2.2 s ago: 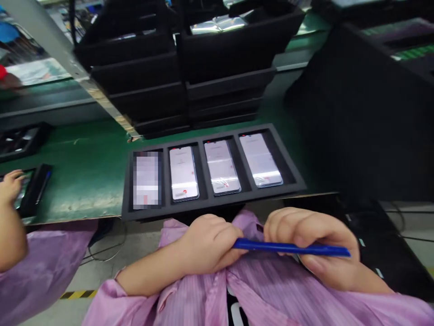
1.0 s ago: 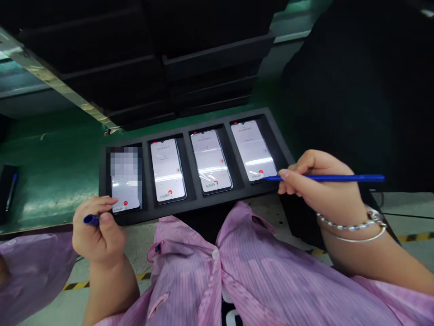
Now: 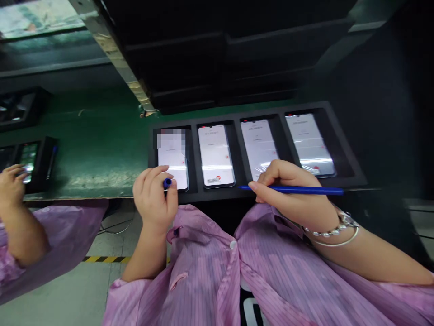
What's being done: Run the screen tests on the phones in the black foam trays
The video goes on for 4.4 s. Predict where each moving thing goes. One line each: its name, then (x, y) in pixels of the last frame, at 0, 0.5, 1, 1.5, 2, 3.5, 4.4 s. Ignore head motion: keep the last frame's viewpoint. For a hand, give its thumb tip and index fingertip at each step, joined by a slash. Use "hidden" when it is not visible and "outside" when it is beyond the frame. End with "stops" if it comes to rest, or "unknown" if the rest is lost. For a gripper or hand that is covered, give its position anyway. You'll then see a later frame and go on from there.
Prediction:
blue stylus pen: (287, 177) (257, 182) (205, 190) (197, 189) (259, 190) hidden outside
blue stylus pen: (167, 183) (171, 190) (162, 194) (163, 194) (173, 190) (239, 194) hidden
left hand: (173, 183)/(173, 179) (173, 189)/(174, 184) (166, 194)/(168, 190) (166, 194)/(167, 189) (177, 191)/(177, 180) (238, 196)/(241, 190) (310, 247)/(271, 237)

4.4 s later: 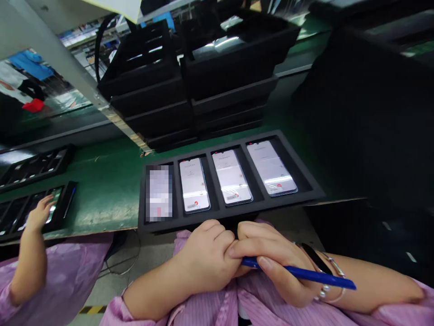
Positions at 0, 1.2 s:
left hand: (255, 261)/(235, 256) (186, 168)/(176, 167)
right hand: (262, 265)/(230, 260) (239, 144)/(246, 143)

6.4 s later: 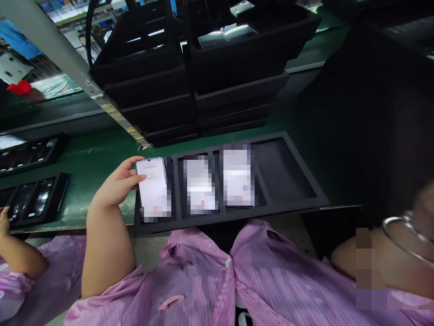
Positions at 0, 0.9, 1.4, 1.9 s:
smartphone: (154, 188) (162, 192) stops
left hand: (149, 175)/(145, 159) (212, 212)/(208, 193) (214, 213)/(210, 196) (171, 216)/(168, 206)

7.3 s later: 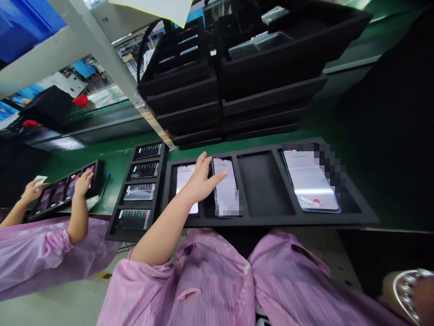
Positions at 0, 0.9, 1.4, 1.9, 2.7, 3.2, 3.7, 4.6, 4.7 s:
smartphone: (226, 187) (162, 210) (175, 193) (187, 178) (223, 186) stops
left hand: (226, 172)/(217, 158) (134, 213)/(158, 184) unknown

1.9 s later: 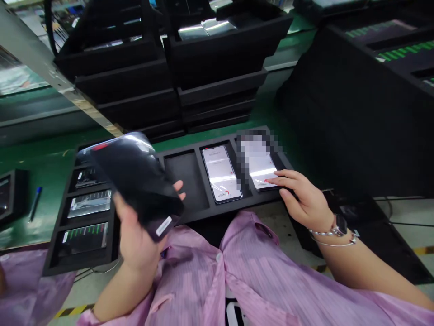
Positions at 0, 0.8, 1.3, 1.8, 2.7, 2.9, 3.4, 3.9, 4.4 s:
smartphone: (138, 184) (186, 186) stops
left hand: (129, 196)/(140, 174) (194, 227)/(191, 209) (158, 232)/(149, 220) (179, 234)/(172, 217) (149, 223)/(143, 209) (164, 205)/(157, 184) unknown
right hand: (280, 189)/(271, 181) (238, 212)/(231, 199) (233, 213)/(230, 192) (229, 216)/(220, 202) (261, 187)/(255, 175) (239, 175)/(239, 159) (236, 200)/(243, 190) (251, 207)/(244, 195) (224, 177)/(227, 166)

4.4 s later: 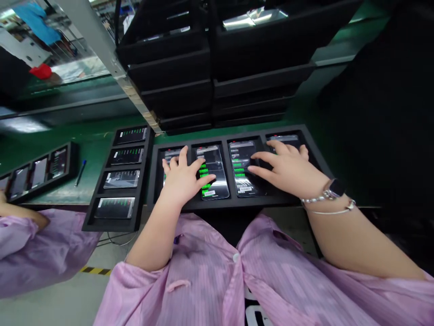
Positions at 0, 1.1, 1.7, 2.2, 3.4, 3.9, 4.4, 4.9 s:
left hand: (212, 177)/(204, 161) (181, 193)/(164, 176) (185, 201)/(177, 186) (183, 198)/(181, 191) (186, 203)/(183, 196) (185, 202)/(183, 196) (183, 190)/(174, 176) (175, 194)/(167, 181)
right hand: (249, 168)/(253, 159) (248, 195)/(243, 174) (245, 193)/(247, 182) (245, 190)/(246, 186) (245, 197)/(248, 192) (245, 196)/(248, 191) (243, 195)/(244, 179) (256, 198)/(253, 179)

